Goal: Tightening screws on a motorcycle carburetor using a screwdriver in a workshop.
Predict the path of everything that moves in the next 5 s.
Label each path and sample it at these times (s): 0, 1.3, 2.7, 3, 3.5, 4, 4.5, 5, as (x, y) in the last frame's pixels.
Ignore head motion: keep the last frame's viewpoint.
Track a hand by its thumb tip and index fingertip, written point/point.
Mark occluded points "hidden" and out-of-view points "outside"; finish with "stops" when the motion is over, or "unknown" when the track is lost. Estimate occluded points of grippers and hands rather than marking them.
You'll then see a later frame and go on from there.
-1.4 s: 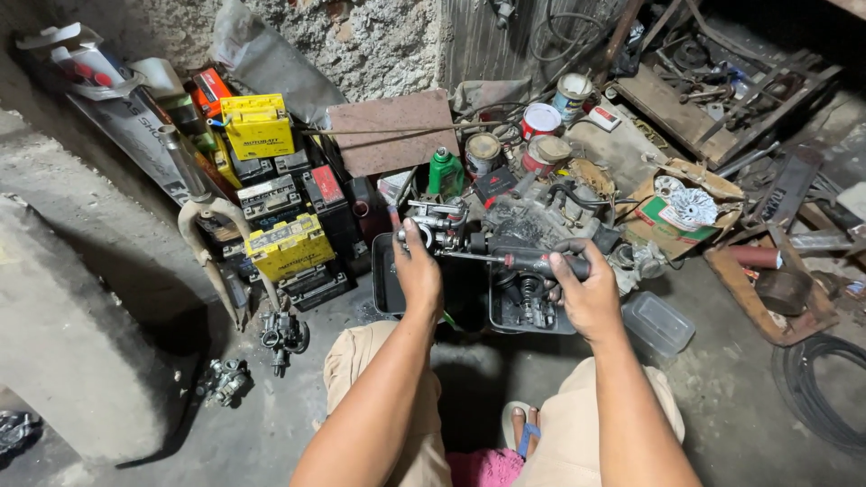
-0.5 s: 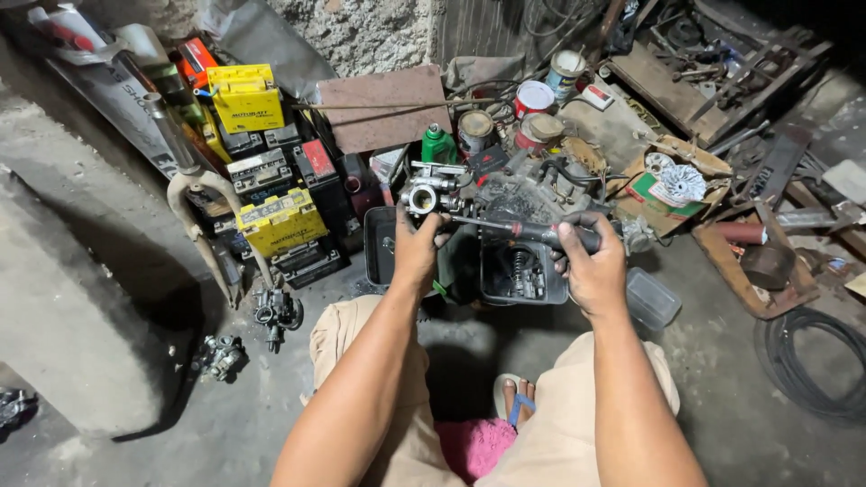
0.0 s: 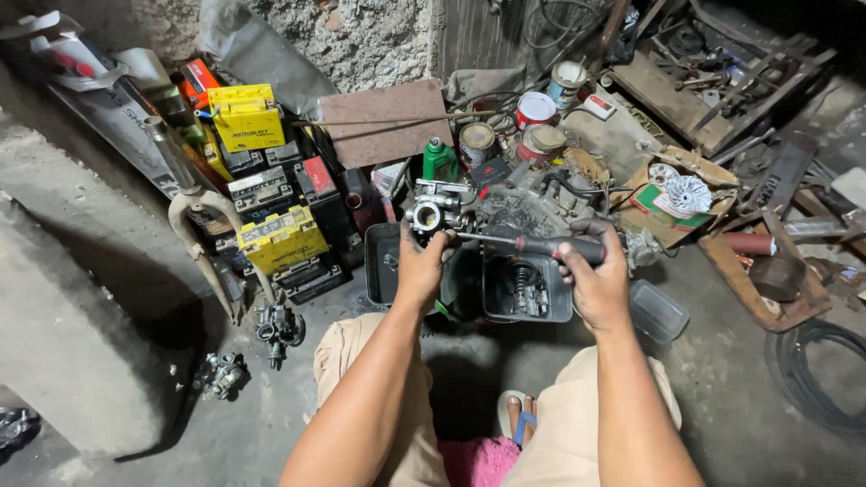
left hand: (452, 232)/(428, 212) (448, 228)/(413, 205) (438, 233)/(395, 206) (437, 233)/(406, 204) (441, 231)/(402, 204) (429, 224)/(419, 210) (412, 216)/(388, 206) (418, 215)/(388, 206)
right hand: (560, 242)/(574, 227) (558, 245)/(565, 236) (560, 239)/(562, 237) (579, 231)/(565, 239) (556, 245)/(563, 233) (565, 229)/(561, 231) (563, 230)/(554, 232) (563, 244)/(565, 229)

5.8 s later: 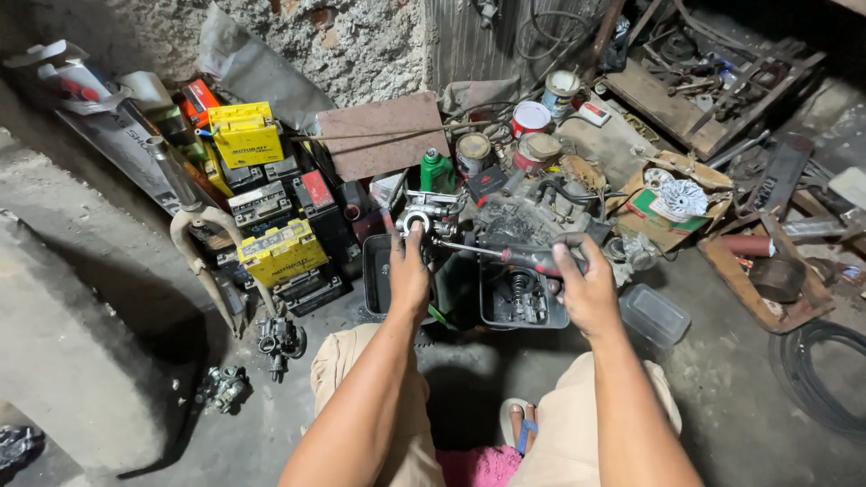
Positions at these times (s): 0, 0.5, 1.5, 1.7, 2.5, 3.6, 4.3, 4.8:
right hand: (559, 246)/(554, 243) (542, 254)/(555, 232) (563, 234)/(548, 239) (543, 251)/(551, 236) (549, 251)/(553, 242) (561, 238)/(559, 232) (544, 251)/(559, 232) (556, 244)/(554, 239)

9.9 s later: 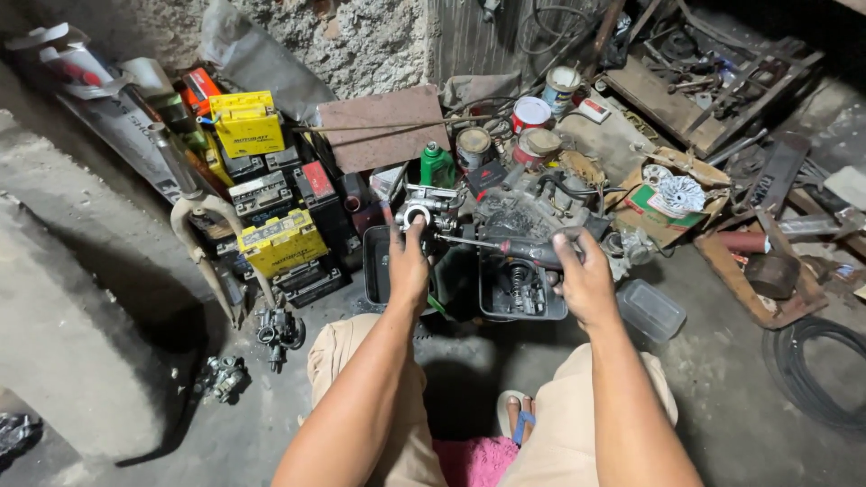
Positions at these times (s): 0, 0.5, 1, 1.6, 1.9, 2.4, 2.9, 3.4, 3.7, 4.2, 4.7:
left hand: (417, 220)/(383, 211) (420, 214)/(390, 206) (418, 214)/(387, 204) (416, 214)/(385, 206) (421, 210)/(390, 203) (418, 214)/(386, 205) (415, 219)/(382, 211) (414, 218)/(382, 210) (425, 212)/(389, 203) (418, 211)/(398, 207) (418, 213)/(410, 214)
right hand: (557, 238)/(553, 239) (549, 237)/(549, 237) (535, 244)/(547, 228) (544, 235)/(547, 232) (549, 234)/(547, 234) (545, 237)/(556, 220) (552, 237)/(558, 227) (559, 234)/(557, 230) (554, 232)/(553, 230) stops

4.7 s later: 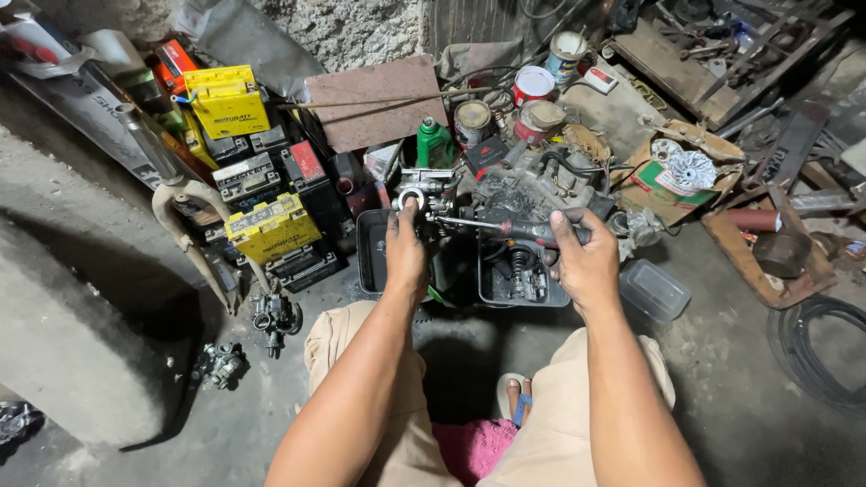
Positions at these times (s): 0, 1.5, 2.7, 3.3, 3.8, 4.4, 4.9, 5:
silver metal carburetor: (425, 196) (421, 199) (419, 196) (417, 198) (415, 201) (406, 194) (418, 196) (416, 195)
black and red screwdriver: (514, 229) (511, 233) (508, 233) (510, 239) (504, 243) (502, 230) (512, 235) (511, 235)
left hand: (411, 200)/(404, 200) (409, 203)/(396, 208) (403, 202)/(383, 202) (407, 204)/(375, 193) (397, 214)/(383, 207) (392, 205)/(378, 205) (404, 203)/(387, 199) (403, 205)/(386, 202)
right hand: (555, 214)/(550, 221) (546, 227)/(547, 230) (556, 220)/(548, 225) (547, 241)/(549, 225) (537, 255)/(547, 231) (553, 217)/(548, 224) stops

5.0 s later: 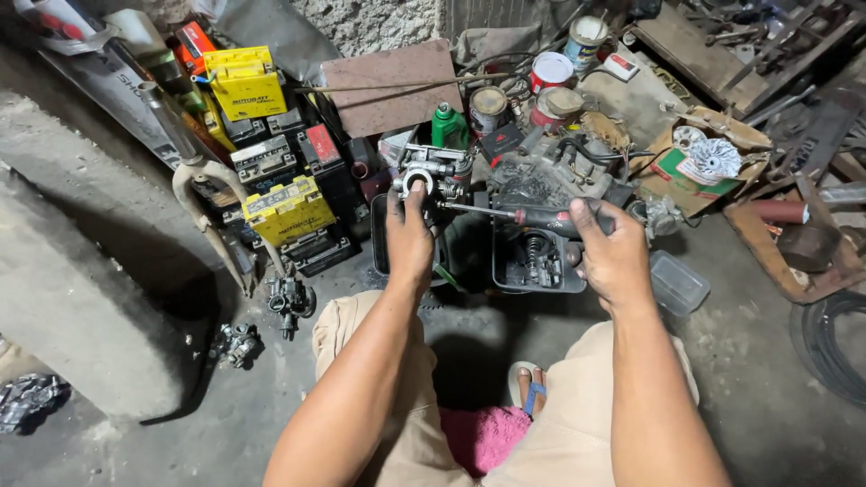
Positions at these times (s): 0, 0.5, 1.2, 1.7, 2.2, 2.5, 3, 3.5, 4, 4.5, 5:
left hand: (418, 185)/(400, 183) (415, 184)/(396, 181) (411, 184)/(400, 181) (418, 187)/(404, 183) (407, 181)/(414, 182) (408, 180)/(417, 183) (404, 179)/(425, 176) (407, 178)/(419, 181) (413, 176)/(419, 182) (408, 189)/(406, 192) (411, 185)/(407, 188)
right hand: (574, 198)/(567, 216) (569, 206)/(560, 239) (556, 220)/(567, 216) (578, 201)/(572, 228) (548, 217)/(564, 214) (552, 218)/(569, 214) (540, 222)/(560, 216) (535, 235)/(560, 216) (540, 231)/(561, 208) (557, 223)/(562, 214) (556, 228)/(570, 206)

